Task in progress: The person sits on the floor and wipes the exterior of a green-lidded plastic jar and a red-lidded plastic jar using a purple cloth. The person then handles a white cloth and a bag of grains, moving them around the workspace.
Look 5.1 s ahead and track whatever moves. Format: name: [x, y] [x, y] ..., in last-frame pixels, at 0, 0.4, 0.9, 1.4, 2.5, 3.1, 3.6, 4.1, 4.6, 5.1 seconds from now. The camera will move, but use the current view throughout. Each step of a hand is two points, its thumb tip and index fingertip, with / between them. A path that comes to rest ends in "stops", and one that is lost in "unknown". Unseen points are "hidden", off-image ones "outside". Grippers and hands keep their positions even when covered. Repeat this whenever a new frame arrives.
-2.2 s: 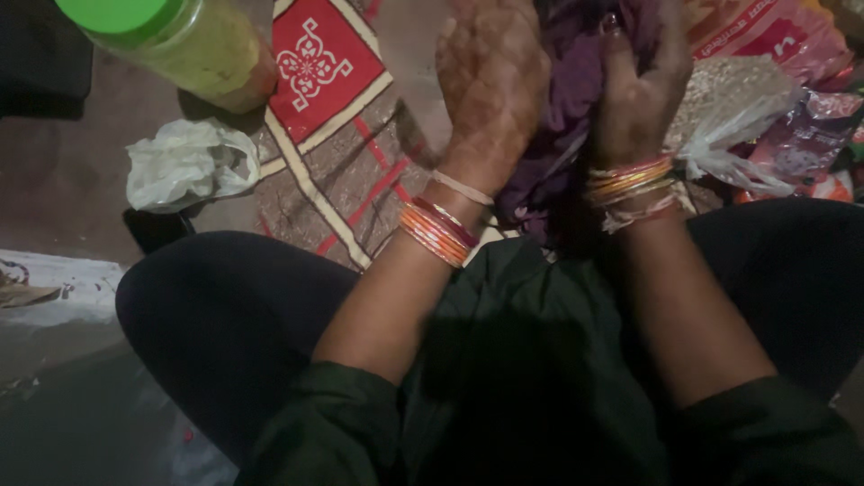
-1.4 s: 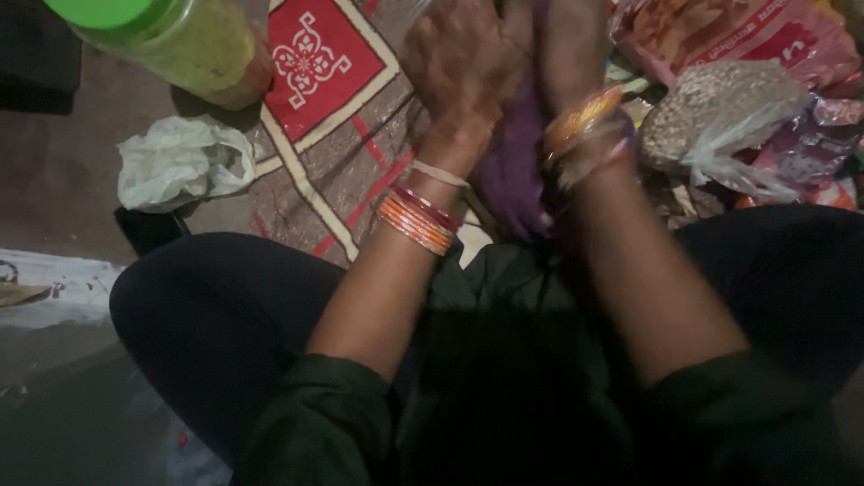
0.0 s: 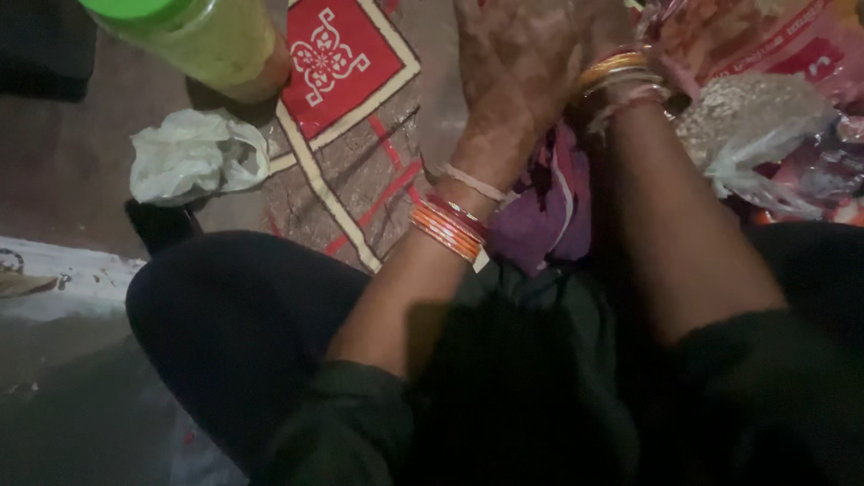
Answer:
clear plastic jar: [448, 115] [454, 109] [433, 113] [438, 106] [477, 108] [516, 63] [510, 53] [481, 47] [448, 39] [448, 39]
red jar lid: hidden hidden [580, 19] hidden [569, 44] [587, 30] [524, 15] [527, 23] [531, 33] [531, 33]
knotted clear bag of grains: [743, 124] [743, 124] [743, 124] [743, 124] [743, 124] [743, 124] [743, 124] [743, 124] [743, 124] [779, 101]
left hand: [583, 18]/outside [585, 14]/outside [557, 0]/outside outside outside outside outside unknown
right hand: [555, 56]/[540, 37] [509, 43]/[513, 21] outside unknown

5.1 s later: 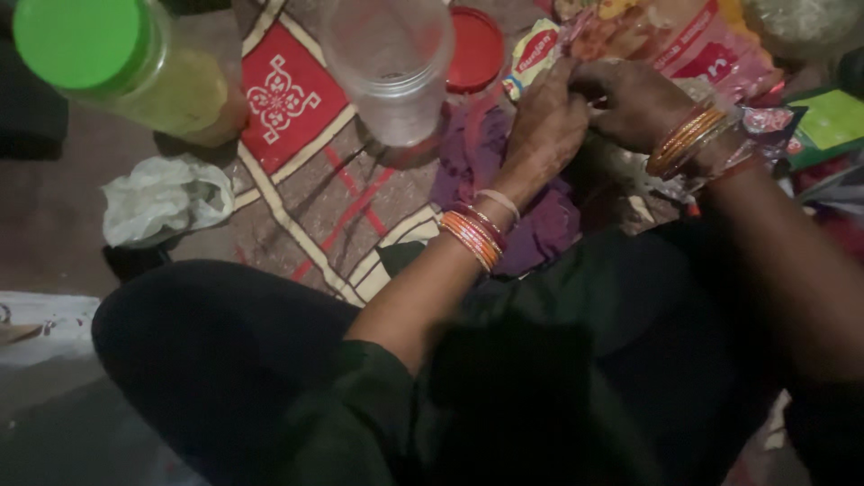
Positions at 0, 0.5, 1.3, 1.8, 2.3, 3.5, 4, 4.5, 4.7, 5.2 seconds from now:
knotted clear bag of grains: [689, 97] [668, 157] [690, 110] [732, 49] [706, 40] [579, 49] stops
large pink snack packet: [668, 38] [668, 38] [668, 38] [668, 38] [668, 38] [688, 55] [686, 66] [667, 45] stops
left hand: [573, 95]/[576, 59] [625, 173]/[602, 95] [645, 49]/[647, 30] [670, 38]/[679, 0] [653, 18]/[646, 3] [639, 123]/[644, 87] [627, 122]/[631, 122] [642, 114]/[650, 96] [639, 115]/[647, 101] [633, 116]/[641, 105]
right hand: [584, 112]/[570, 78] [630, 128]/[625, 107] [667, 25]/[666, 19] [677, 34]/[693, 10] [650, 29]/[668, 15] [669, 85]/[714, 35] [639, 143]/[646, 138] [657, 81]/[678, 67] [641, 96]/[647, 88] [636, 107]/[655, 105]

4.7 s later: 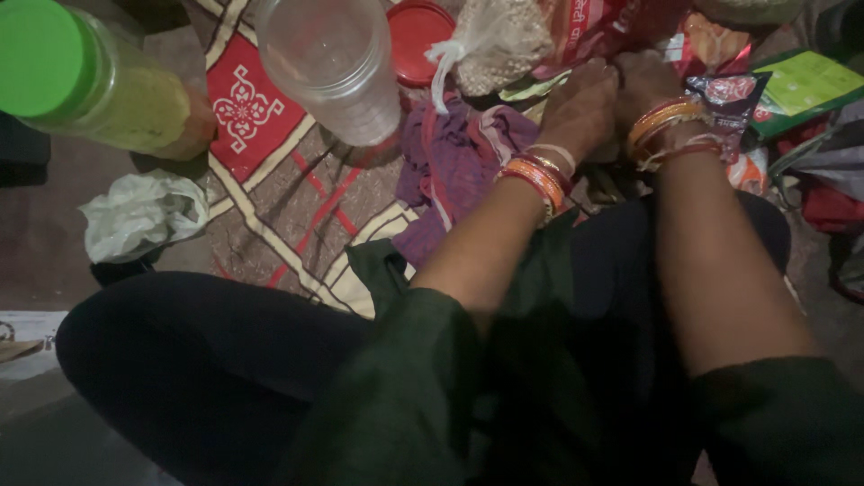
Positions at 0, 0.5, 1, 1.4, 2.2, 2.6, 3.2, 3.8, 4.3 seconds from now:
purple cloth: [456, 166] [456, 166] [456, 166] [456, 166] [488, 214] [506, 150] [504, 173] [442, 176] [497, 185]
left hand: [606, 96]/[614, 81] [600, 98]/[608, 86] [568, 97]/[563, 44] [570, 78]/[567, 58] [502, 115]/[483, 107] [486, 44]/[504, 27] [511, 53]/[512, 61] [581, 77]/[549, 59] [498, 81]/[495, 85]
right hand: [609, 76]/[615, 67] [607, 87]/[627, 83] [577, 92]/[593, 64] [584, 77]/[594, 66] [493, 147]/[500, 119] [570, 46]/[561, 41] [523, 55]/[524, 41] [570, 38]/[543, 24] [503, 93]/[472, 95]

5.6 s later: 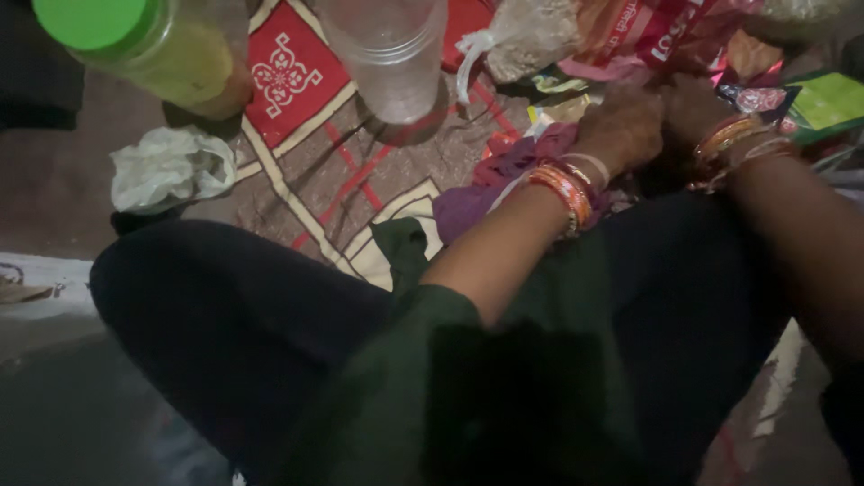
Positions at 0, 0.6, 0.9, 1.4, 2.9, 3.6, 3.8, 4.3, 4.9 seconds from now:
white filled plastic bag: [664, 151] [628, 155] [636, 151] [639, 123] [537, 95] [529, 107] [528, 114] stops
left hand: [645, 129]/[653, 105] [622, 114]/[628, 91] [623, 110]/[630, 82] [627, 66]/[626, 54] [521, 113]/[536, 75] [516, 95]/[529, 69] [520, 92]/[528, 73] [526, 98]/[525, 81] [520, 74]/[513, 83]
right hand: [648, 118]/[646, 96] [643, 91]/[650, 89] [646, 96]/[661, 97] [669, 61]/[664, 93] [538, 106]/[548, 95] [548, 69]/[544, 77] [555, 61]/[557, 78] [537, 84]/[548, 66] [533, 87]/[554, 83]

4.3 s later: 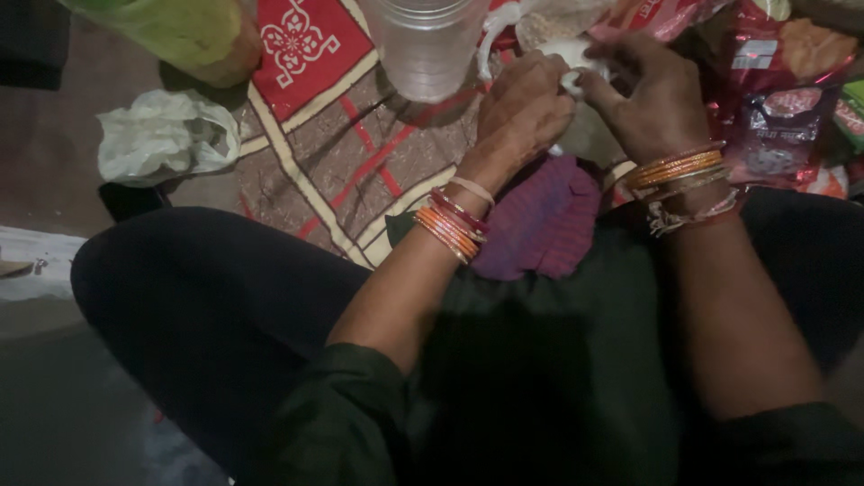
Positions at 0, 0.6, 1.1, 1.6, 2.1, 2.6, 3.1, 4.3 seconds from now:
white filled plastic bag: [581, 105] [572, 110] [568, 106] [567, 115] [562, 111] [568, 107] [566, 102] [571, 109]
left hand: [568, 87]/[568, 67] [564, 60]/[553, 70] [556, 44]/[549, 23] [573, 66]/[577, 49] [562, 65]/[550, 63] [571, 65]/[555, 80] [546, 49]/[538, 54] [558, 74]/[553, 55]
right hand: [586, 72]/[599, 51] [577, 75]/[601, 71] [567, 74]/[580, 63] [573, 82]/[580, 67] [574, 82]/[589, 73] [588, 69]/[586, 68] [585, 84]/[577, 50] [580, 72]/[599, 65]

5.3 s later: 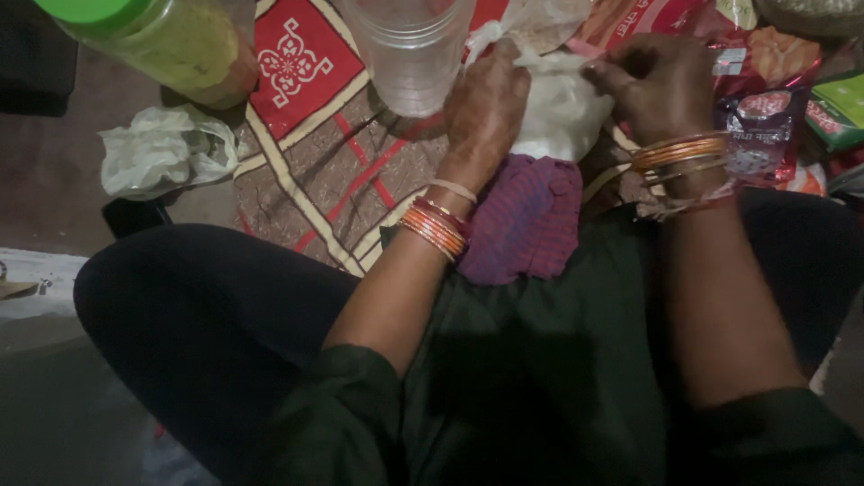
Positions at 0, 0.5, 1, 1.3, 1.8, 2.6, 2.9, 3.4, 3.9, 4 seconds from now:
left hand: [530, 72]/[519, 58] [537, 75]/[540, 54] [523, 62]/[530, 64] [544, 37]/[540, 24] [570, 53]/[575, 81] [555, 103]/[548, 82] [553, 76]/[534, 63] [541, 105]/[553, 69] [541, 80]/[547, 72] [544, 79]/[552, 66]
right hand: [590, 72]/[601, 70] [577, 84]/[591, 70] [572, 131]/[575, 121] [573, 131]/[566, 122] [549, 134]/[554, 117] [581, 94]/[604, 73] [564, 88]/[579, 72] [573, 132]/[568, 63] [559, 140]/[560, 77] [560, 120]/[562, 77]

